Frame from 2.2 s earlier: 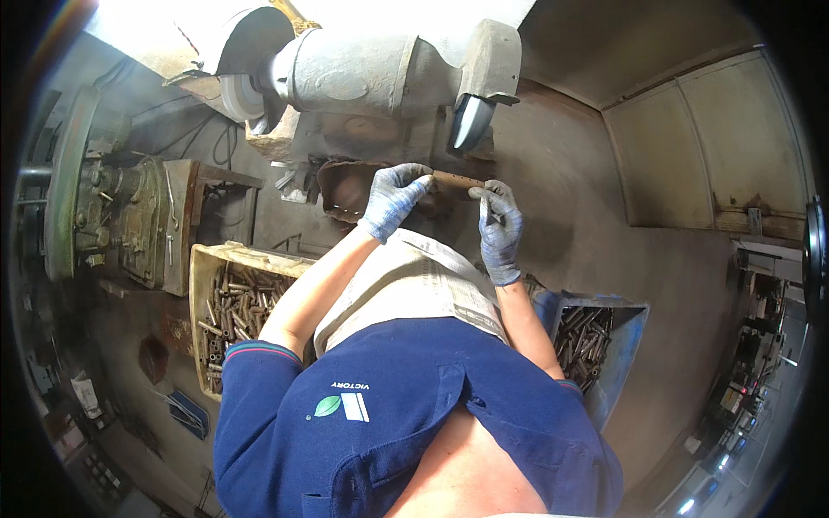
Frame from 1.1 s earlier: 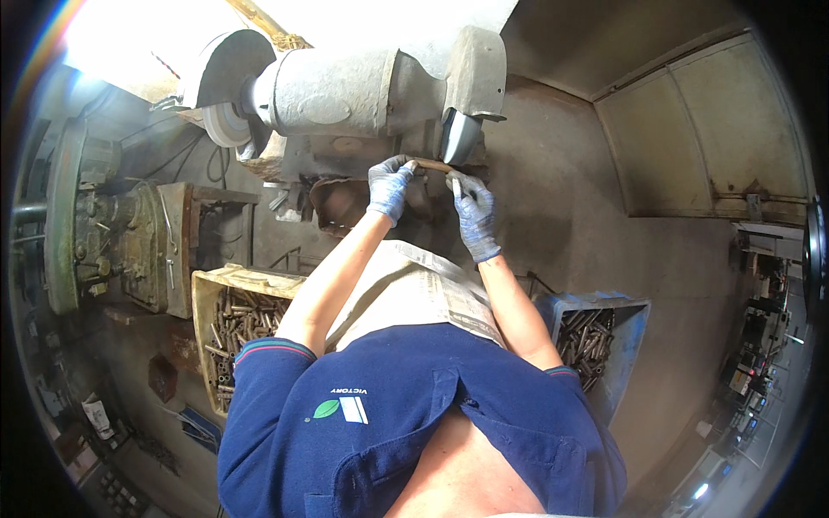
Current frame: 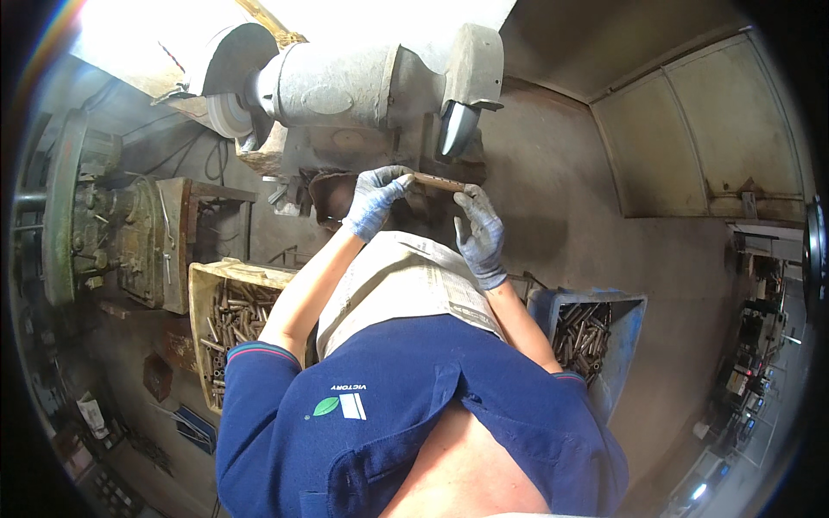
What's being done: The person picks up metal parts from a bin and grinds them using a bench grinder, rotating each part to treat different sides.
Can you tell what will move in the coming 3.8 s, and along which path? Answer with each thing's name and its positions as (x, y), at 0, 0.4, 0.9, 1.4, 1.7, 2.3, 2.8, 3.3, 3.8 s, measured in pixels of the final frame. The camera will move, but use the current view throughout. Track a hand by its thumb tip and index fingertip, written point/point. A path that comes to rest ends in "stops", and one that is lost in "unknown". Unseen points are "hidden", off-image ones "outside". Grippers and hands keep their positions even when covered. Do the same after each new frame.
rusty metal tube: (438, 183) (452, 182) (450, 173) (449, 175) (455, 166) (450, 161) (432, 159) (449, 173) (451, 170)
left hand: (408, 174)/(410, 177) (425, 175)/(426, 178) (424, 165)/(427, 170) (428, 168)/(430, 171) (433, 162)/(436, 162) (428, 155)/(432, 156) (409, 156)/(411, 157) (417, 163)/(421, 166) (426, 170)/(427, 167)
right hand: (457, 215)/(457, 195) (471, 215)/(468, 197) (472, 198)/(468, 186) (488, 186)/(475, 181) (474, 186)/(473, 177) (473, 174)/(466, 171) (456, 184)/(451, 172) (465, 212)/(468, 190) (475, 195)/(471, 184)

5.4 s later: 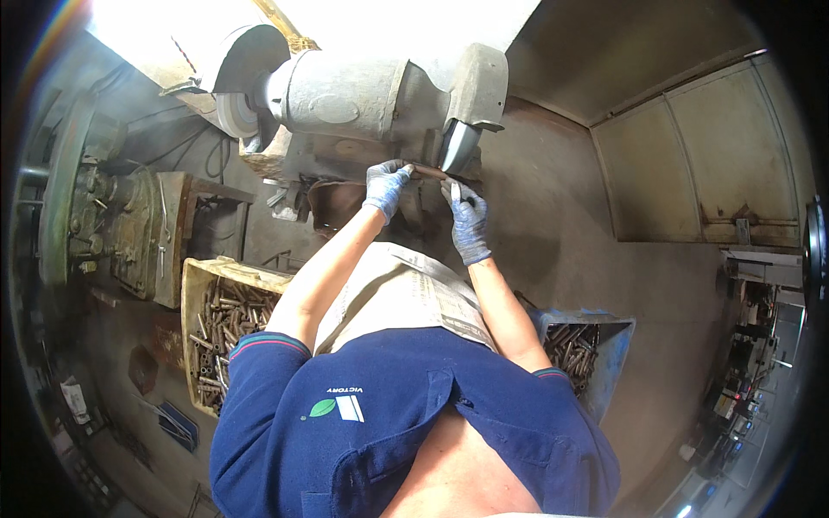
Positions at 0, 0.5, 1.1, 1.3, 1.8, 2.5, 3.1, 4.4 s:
rusty metal tube: (429, 172) (447, 201) (451, 187) (451, 179) (433, 173) (471, 208) (591, 370) hidden
left hand: (415, 167)/(417, 168) (414, 204)/(418, 194) (426, 183)/(430, 185) (433, 175)/(436, 178) (414, 166)/(415, 168) (441, 202)/(444, 196) (475, 288)/(477, 282) (227, 349)/(222, 344)
right hand: (453, 187)/(447, 182) (459, 243)/(466, 217) (467, 214)/(469, 198) (471, 201)/(471, 190) (449, 190)/(450, 186) (469, 262)/(490, 230) (590, 362)/(586, 366) (468, 246)/(466, 240)

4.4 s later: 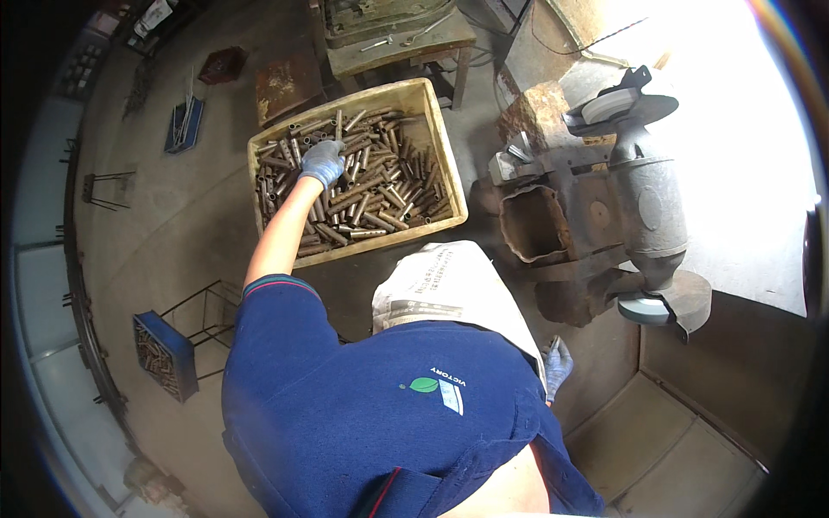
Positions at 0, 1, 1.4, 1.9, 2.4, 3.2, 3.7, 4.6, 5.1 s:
rusty metal tube: hidden hidden (466, 141) (594, 272) (587, 300) (605, 316) (609, 310) (603, 300) (602, 289)
left hand: (341, 156)/(341, 148) (348, 152)/(346, 148) (454, 152)/(454, 149) (586, 251)/(585, 255) (583, 274)/(581, 282) (602, 297)/(603, 297) (607, 297)/(607, 298) (604, 287)/(602, 287) (603, 275)/(603, 276)
right hand: (554, 343)/(553, 337) (542, 344)/(543, 340) (556, 333)/(560, 326) (592, 296)/(602, 293) (579, 317)/(587, 316) (592, 336)/(601, 333) (599, 335)/(604, 328) (596, 318)/(596, 317) (599, 308)/(597, 303)

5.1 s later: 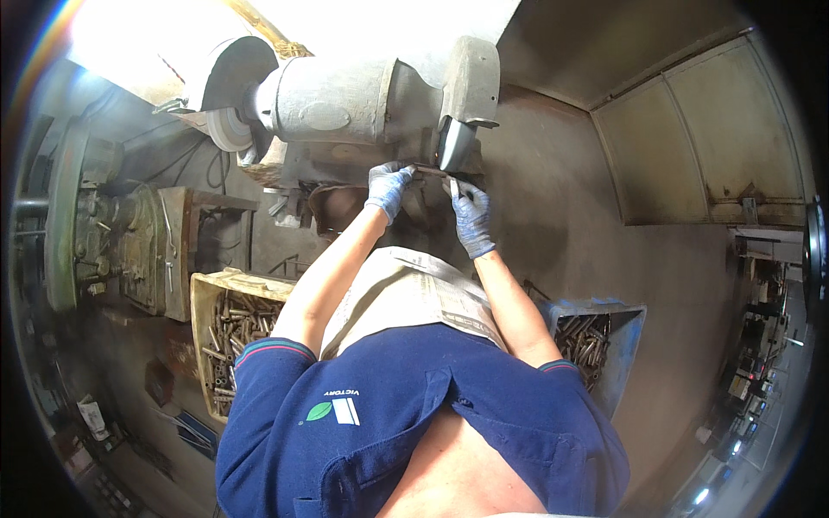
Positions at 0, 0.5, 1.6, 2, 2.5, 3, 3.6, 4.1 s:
rusty metal tube: (431, 172) (434, 201) (452, 183) (460, 180) (424, 171) (447, 174) (432, 181) (458, 200)
left hand: (415, 167)/(418, 165) (403, 201)/(408, 196) (428, 181)/(432, 180) (441, 176)/(445, 175) (407, 168)/(411, 168) (428, 171)/(431, 172) (407, 182)/(409, 178) (426, 200)/(429, 191)
right hand: (450, 183)/(446, 182) (449, 237)/(452, 214) (474, 209)/(469, 196) (484, 197)/(478, 192) (446, 187)/(445, 182) (469, 187)/(462, 191) (448, 213)/(450, 194) (471, 240)/(477, 216)

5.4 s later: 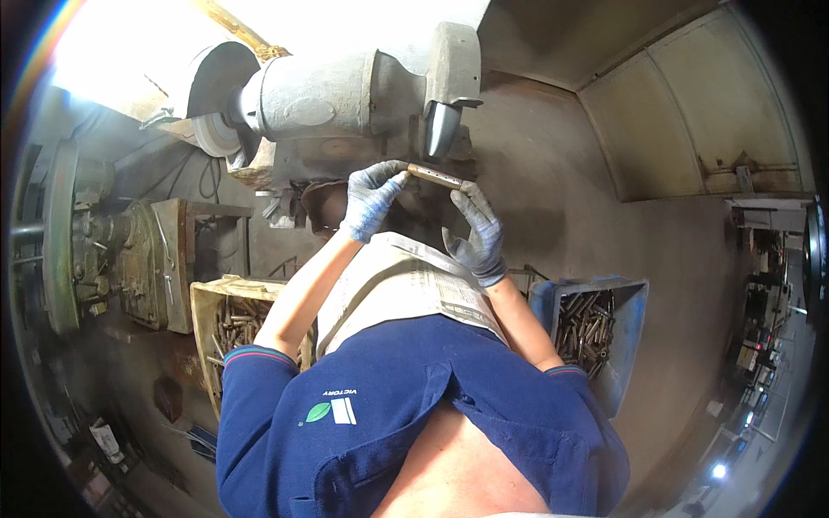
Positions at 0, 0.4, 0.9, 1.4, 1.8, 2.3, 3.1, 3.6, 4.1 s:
rusty metal tube: (435, 176) (492, 206) (488, 204) (432, 167) (439, 163) (416, 160) (490, 198) hidden hidden
left hand: (407, 176)/(410, 168) (451, 194)/(456, 186) (456, 196)/(461, 189) (411, 167)/(413, 165) (420, 160)/(423, 161) (395, 159)/(398, 159) (430, 184)/(433, 177) (394, 214)/(398, 212) (245, 313)/(245, 307)
right hand: (443, 224)/(455, 192) (484, 264)/(507, 228) (487, 254)/(505, 225) (456, 191)/(453, 176) (460, 182)/(457, 173) (433, 178)/(435, 168) (487, 250)/(510, 218) (586, 324)/(594, 319) (499, 222)/(498, 208)

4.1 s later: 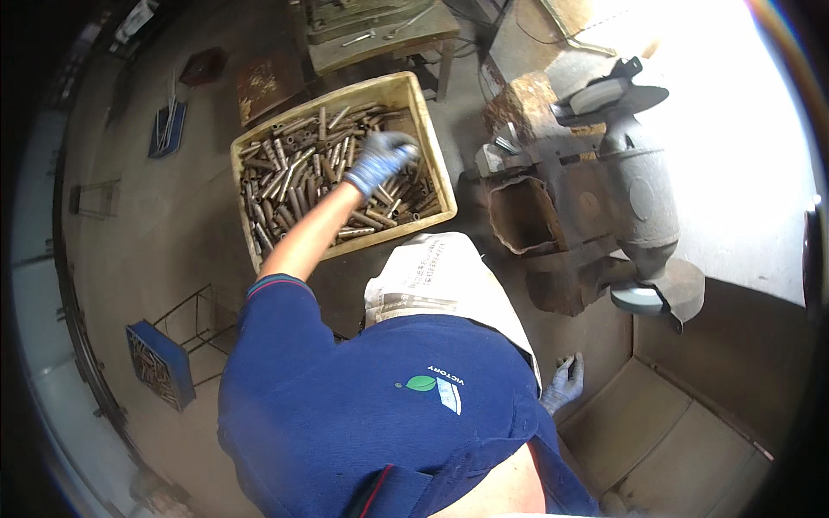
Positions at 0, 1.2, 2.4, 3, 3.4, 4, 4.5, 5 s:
rusty metal tube: hidden (404, 146) (591, 310) (601, 303) (603, 303) (597, 287) (596, 285) (595, 275)
left hand: (415, 152)/(418, 149) (403, 126)/(406, 127) (583, 293)/(585, 291) (599, 285)/(598, 287) (600, 289)/(600, 292) (596, 273)/(595, 276) (595, 269)/(594, 271) (595, 258)/(594, 259)
right hand: (569, 359)/(577, 353) (557, 319)/(563, 307) (601, 346)/(595, 330) (587, 324)/(596, 319) (598, 325)/(601, 322) (594, 307)/(593, 306) (594, 305)/(590, 301) (586, 301)/(591, 293)

